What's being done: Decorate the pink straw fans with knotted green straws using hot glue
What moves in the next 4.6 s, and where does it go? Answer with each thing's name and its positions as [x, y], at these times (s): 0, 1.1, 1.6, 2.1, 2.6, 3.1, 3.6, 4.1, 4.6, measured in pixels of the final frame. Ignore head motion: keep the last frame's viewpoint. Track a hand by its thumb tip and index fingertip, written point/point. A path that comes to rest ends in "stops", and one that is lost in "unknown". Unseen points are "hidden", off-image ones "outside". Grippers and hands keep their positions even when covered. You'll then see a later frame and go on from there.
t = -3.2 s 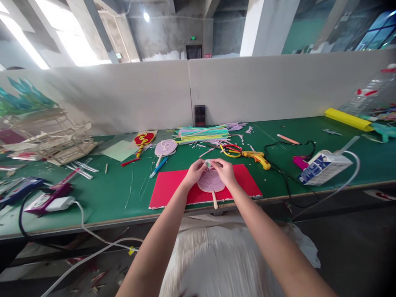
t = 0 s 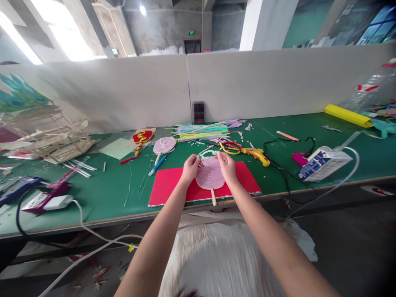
left hand: [201, 156]/[200, 163] [204, 163]/[205, 167] [204, 162]/[206, 166] stops
right hand: [219, 153]/[215, 156] [221, 156]/[221, 160] [220, 153]/[219, 157] [219, 155]/[219, 160] [216, 156]/[217, 161] [217, 154]/[217, 161] [211, 157]/[209, 160] [211, 158]/[211, 162] [217, 154]/[212, 162]

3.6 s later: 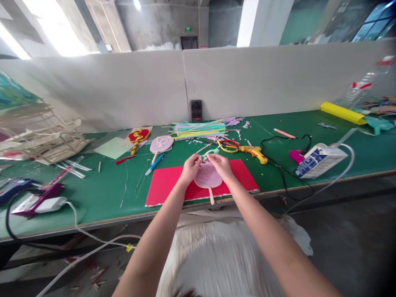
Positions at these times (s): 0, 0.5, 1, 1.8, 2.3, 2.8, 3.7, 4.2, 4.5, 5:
light green straw: [209, 153] [207, 157] [208, 155] [205, 158] stops

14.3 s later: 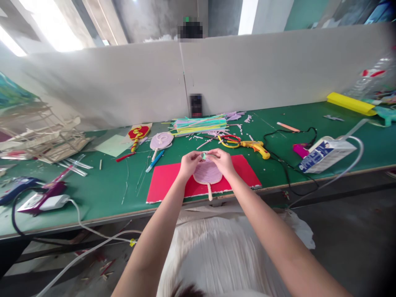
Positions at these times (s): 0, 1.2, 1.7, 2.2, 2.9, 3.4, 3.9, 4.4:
left hand: [203, 155]/[204, 154] [203, 154]/[204, 154] [201, 153]/[201, 155] [187, 146]/[196, 148] [198, 152]/[197, 155] [199, 151]/[201, 153] [202, 154]/[202, 160] [203, 155]/[203, 161]
right hand: [206, 156]/[209, 154] [208, 155]/[209, 154] [212, 149]/[211, 150] [216, 148]/[216, 149] [215, 149]/[216, 150] [213, 150]/[214, 150] [209, 152]/[209, 152] [206, 155]/[205, 154]

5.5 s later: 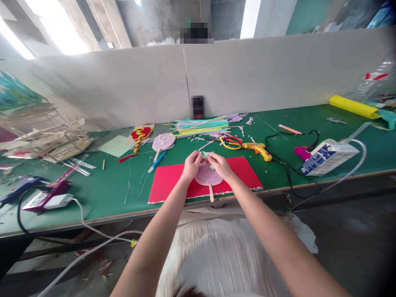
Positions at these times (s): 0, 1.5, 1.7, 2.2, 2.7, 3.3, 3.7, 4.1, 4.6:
left hand: [203, 153]/[202, 161] [208, 157]/[207, 164] [208, 158]/[208, 165] [206, 155]/[208, 164] [212, 161]/[211, 165] [211, 160]/[207, 164] [207, 156]/[206, 162] stops

